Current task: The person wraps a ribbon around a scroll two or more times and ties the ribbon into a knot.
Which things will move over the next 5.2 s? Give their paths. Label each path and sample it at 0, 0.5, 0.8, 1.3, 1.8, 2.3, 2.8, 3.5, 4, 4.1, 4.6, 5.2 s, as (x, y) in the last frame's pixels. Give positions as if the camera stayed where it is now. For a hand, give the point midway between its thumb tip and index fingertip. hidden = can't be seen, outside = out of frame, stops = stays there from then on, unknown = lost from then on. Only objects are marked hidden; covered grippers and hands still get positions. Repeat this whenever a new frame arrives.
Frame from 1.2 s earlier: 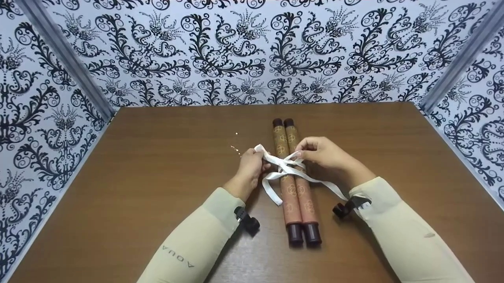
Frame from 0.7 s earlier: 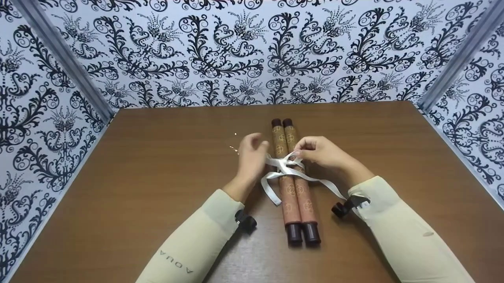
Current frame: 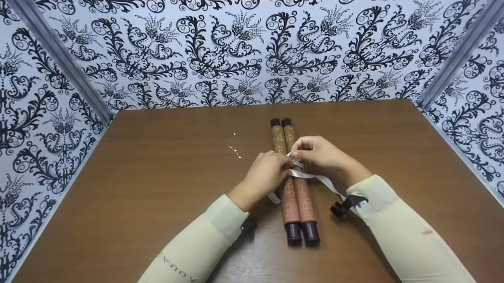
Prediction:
white ribbon: (295, 168) (295, 162) (295, 161) (295, 166) (293, 164) (291, 162) (284, 161) (288, 158) (291, 156) (292, 156) (293, 159) (293, 162)
left hand: (294, 172) (289, 157) (290, 162) (286, 160) (286, 158) (286, 157) (271, 158) (270, 161) (266, 160) (265, 161) (261, 161) (255, 164)
right hand: (293, 158) (293, 158) (293, 159) (292, 157) (290, 159) (291, 159) (293, 158) (297, 153) (304, 150) (305, 149) (312, 152) (317, 157)

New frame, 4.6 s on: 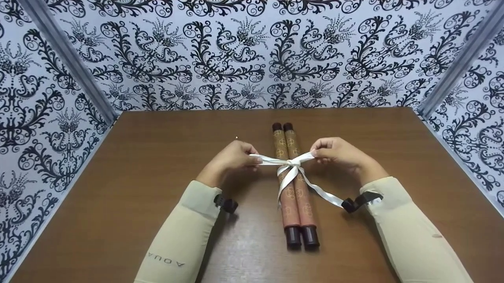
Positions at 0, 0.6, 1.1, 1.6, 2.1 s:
left hand: (262, 165) (256, 167) (253, 170) stops
right hand: (313, 157) (318, 162) (322, 164) (326, 165) (328, 166)

